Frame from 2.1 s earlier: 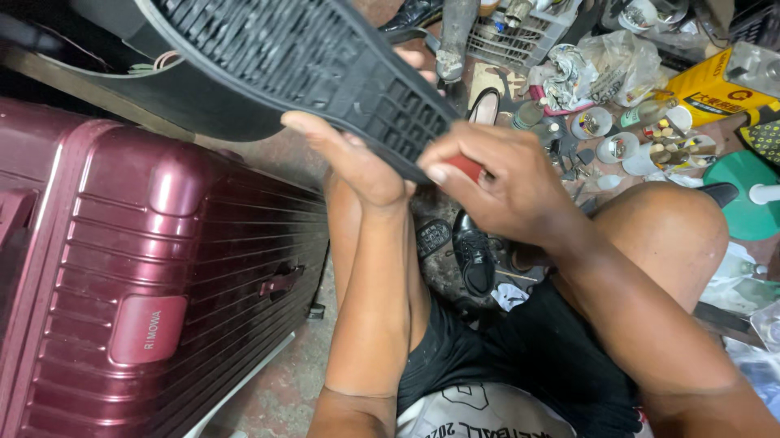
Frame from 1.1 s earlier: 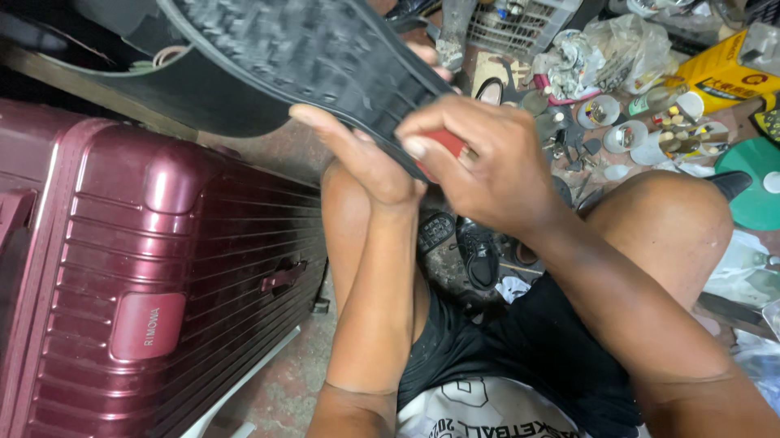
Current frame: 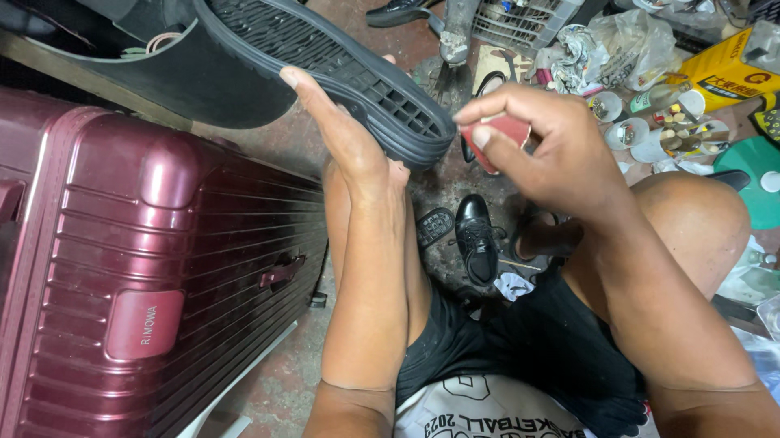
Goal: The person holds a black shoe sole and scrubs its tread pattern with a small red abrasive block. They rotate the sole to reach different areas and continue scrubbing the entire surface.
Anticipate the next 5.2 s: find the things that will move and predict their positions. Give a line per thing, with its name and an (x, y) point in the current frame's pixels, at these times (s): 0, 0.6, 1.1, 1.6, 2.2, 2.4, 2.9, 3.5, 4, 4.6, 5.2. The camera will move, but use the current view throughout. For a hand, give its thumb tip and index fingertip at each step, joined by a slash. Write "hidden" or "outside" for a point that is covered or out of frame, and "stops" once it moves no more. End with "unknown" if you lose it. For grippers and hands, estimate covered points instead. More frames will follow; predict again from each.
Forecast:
black rubber shoe sole: (329, 71) (337, 65) (332, 54) (343, 58) (311, 59) (309, 66) (316, 67) (308, 67) (316, 67) (288, 73) (266, 81)
red folded sandpaper: (500, 136) (478, 149) (470, 138) (461, 134) (460, 145) (453, 146) (476, 125) (469, 151) (449, 144) (475, 127) (447, 149)
left hand: (285, 82)/(363, 54) (311, 106)/(372, 54) (315, 100)/(388, 58) (319, 113)/(383, 58) (288, 124)/(365, 56) (292, 129)/(363, 53) (290, 121)/(357, 47) (281, 109)/(366, 52) (282, 115)/(353, 54) (247, 120)/(329, 44) (285, 160)/(337, 60)
right hand: (477, 134)/(461, 125) (450, 137)/(440, 145) (454, 127)/(443, 136) (454, 119)/(439, 123) (439, 133)/(426, 142) (443, 136)/(430, 137) (447, 106)/(430, 110) (436, 147)/(431, 145) (432, 144)/(428, 139) (455, 116)/(448, 116) (436, 126)/(425, 131)

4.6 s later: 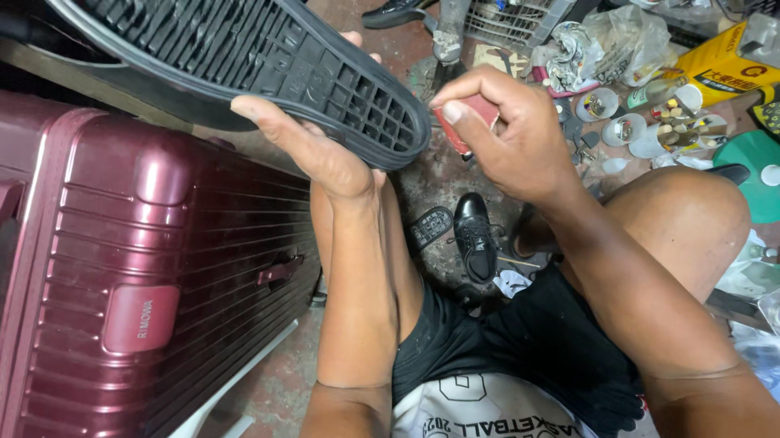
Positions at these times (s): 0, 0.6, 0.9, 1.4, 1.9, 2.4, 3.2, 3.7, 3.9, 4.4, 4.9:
black rubber shoe sole: (278, 67) (255, 76) (248, 84) (248, 91) (279, 82) (332, 92) (332, 47) (355, 66) (349, 73) (349, 76) (425, 60)
red folded sandpaper: (468, 119) (441, 142) (437, 145) (440, 139) (497, 127) (457, 142) (484, 114) (473, 174) (459, 203) (489, 172) (556, 37)
left hand: (237, 115)/(319, 37) (276, 156)/(328, 53) (278, 170)/(325, 59) (278, 174)/(314, 55) (218, 116)/(289, 39) (269, 99)/(343, 50) (298, 89)/(376, 42) (286, 72)/(394, 42) (289, 71)/(389, 37) (274, 79)/(396, 54) (370, 86)/(468, 71)
right hand: (447, 108)/(441, 108) (429, 118)/(418, 124) (426, 120)/(415, 128) (430, 119)/(419, 116) (480, 117)/(455, 100) (436, 133)/(413, 109) (463, 103)/(462, 89) (421, 190)/(450, 156) (400, 219)/(437, 178) (478, 176)/(466, 154) (541, 21)/(533, 11)

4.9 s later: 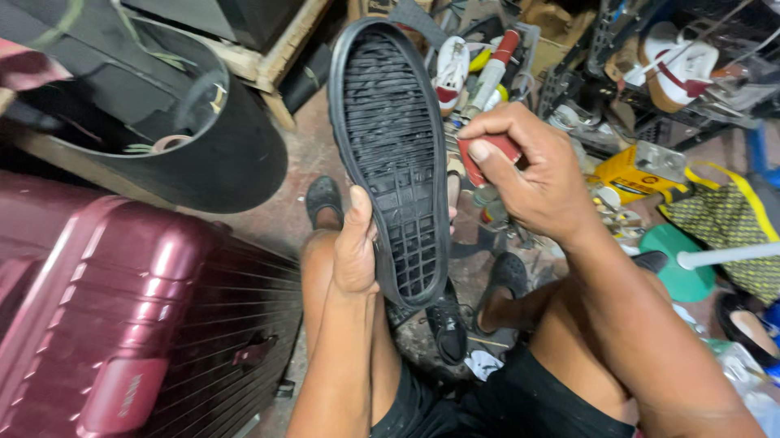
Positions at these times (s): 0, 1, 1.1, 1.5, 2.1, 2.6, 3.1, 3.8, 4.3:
black rubber shoe sole: (392, 168) (415, 164) (414, 157) (405, 164) (398, 168) (388, 172) (388, 175) (354, 175) (332, 180)
red folded sandpaper: (489, 155) (441, 137) (441, 159) (458, 168) (455, 176) (436, 182) (438, 173) (430, 223) (432, 243)
left hand: (349, 188)/(428, 174) (395, 193)/(426, 166) (390, 187)/(417, 162) (382, 183)/(423, 165) (375, 185)/(410, 174) (365, 178)/(400, 169) (356, 172)/(385, 177) (309, 168)/(368, 160) (274, 178)/(346, 151)
right hand: (477, 144)/(470, 136) (450, 149)/(446, 141) (450, 172)/(445, 166) (452, 167)/(447, 162) (447, 174)/(442, 171) (431, 185)/(425, 178) (431, 172)/(423, 166) (420, 220)/(412, 219) (431, 247)/(415, 244)

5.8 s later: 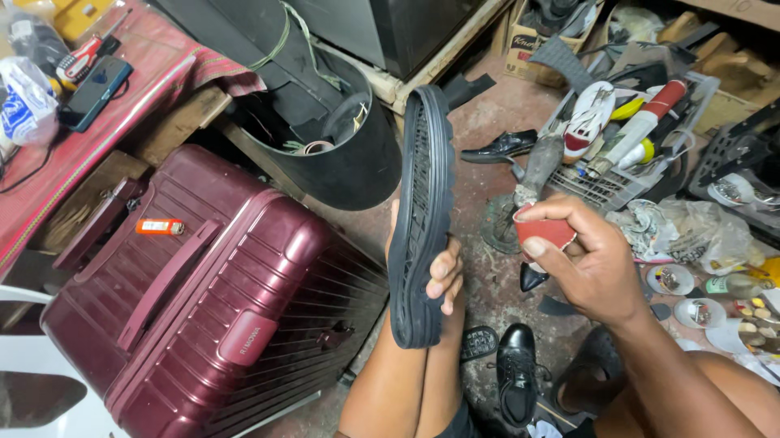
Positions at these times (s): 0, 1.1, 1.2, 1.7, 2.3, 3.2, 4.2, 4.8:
black rubber shoe sole: (422, 219) (499, 269) (511, 284) (586, 351) (569, 355) (572, 343) (570, 342) (563, 343)
red folded sandpaper: (545, 232) (571, 246) (583, 263) (663, 401) (643, 349) (658, 353) (642, 348) (641, 382)
left hand: (396, 206)/(440, 229) (441, 237)/(498, 221) (454, 245)/(518, 229) (562, 304)/(615, 310) (544, 292)/(604, 315) (551, 292)/(608, 311) (551, 283)/(604, 299) (541, 280)/(606, 301)
right hand: (533, 244)/(527, 221) (549, 253)/(548, 224) (562, 275)/(561, 246) (661, 395)/(658, 384) (626, 344)/(626, 332) (645, 354)/(643, 344) (630, 344)/(624, 332) (623, 371)/(617, 363)

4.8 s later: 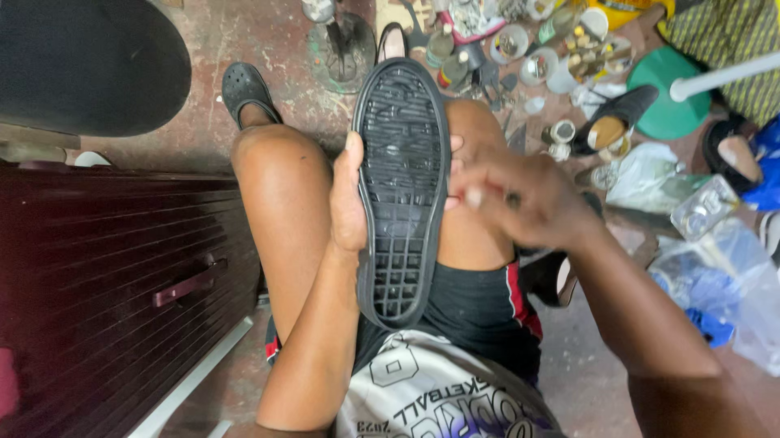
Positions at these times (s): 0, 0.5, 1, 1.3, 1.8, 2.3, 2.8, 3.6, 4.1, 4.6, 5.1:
black rubber shoe sole: (401, 192) (409, 193) (410, 190) (408, 192) (412, 188) (368, 198) (327, 222) (381, 221) (428, 230) (439, 252) (396, 248)
red folded sandpaper: (483, 193) (478, 158) (476, 131) (482, 200) (482, 164) (501, 212) (488, 235) (471, 201) (532, 195) (500, 211) (455, 231)
left hand: (346, 132)/(428, 120) (360, 133)/(431, 129) (364, 137)/(437, 124) (358, 130)/(440, 123) (367, 138)/(435, 134) (306, 131)/(390, 118) (268, 142)/(363, 149) (300, 190)/(378, 159) (381, 197)/(441, 181) (395, 228)/(446, 208) (352, 273)/(414, 203)
right hand: (464, 192)/(457, 185) (469, 162)/(455, 155) (475, 141)/(466, 128) (467, 202)/(453, 193) (468, 165)/(459, 157) (497, 213)/(486, 191) (481, 232)/(457, 220) (433, 191)/(446, 189) (527, 207)/(532, 181) (492, 219)/(498, 191) (463, 234)/(472, 200)

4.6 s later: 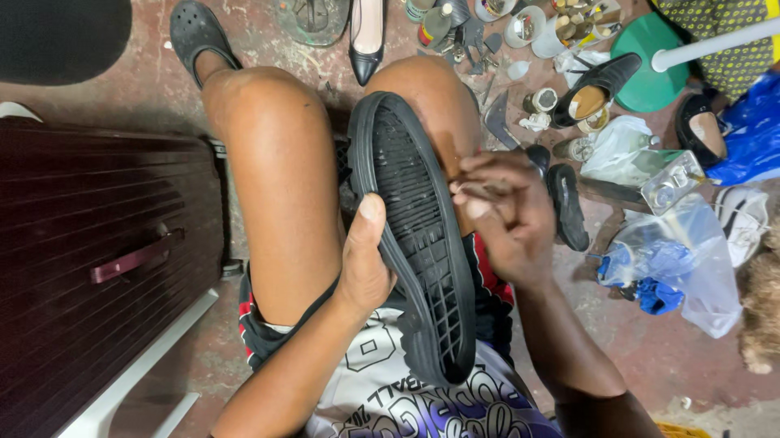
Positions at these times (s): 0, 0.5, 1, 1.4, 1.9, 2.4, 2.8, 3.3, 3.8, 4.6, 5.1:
black rubber shoe sole: (414, 231) (370, 224) (354, 228) (361, 226) (374, 227) (365, 227) (375, 231) (373, 231) (369, 228) (377, 232) (375, 228)
red folded sandpaper: (481, 192) (432, 210) (439, 206) (429, 191) (427, 174) (422, 156) (431, 180) (432, 149) (430, 163) (427, 146) (436, 156)
left hand: (369, 202)/(425, 185) (320, 249)/(391, 177) (290, 212)/(384, 194) (310, 195)/(391, 183) (325, 204)/(394, 183) (317, 203)/(394, 191) (326, 203)/(396, 189) (324, 207)/(392, 188) (321, 206)/(388, 190) (330, 210)/(393, 189) (323, 206)/(395, 187)
right hand: (472, 201)/(481, 171) (441, 214)/(453, 179) (433, 174)/(422, 175) (430, 197)/(423, 164) (427, 136)/(430, 137) (418, 153)/(422, 132) (419, 164)/(430, 150) (426, 147)/(440, 131) (423, 162)/(435, 144) (422, 144)/(430, 127) (432, 151)/(441, 138)

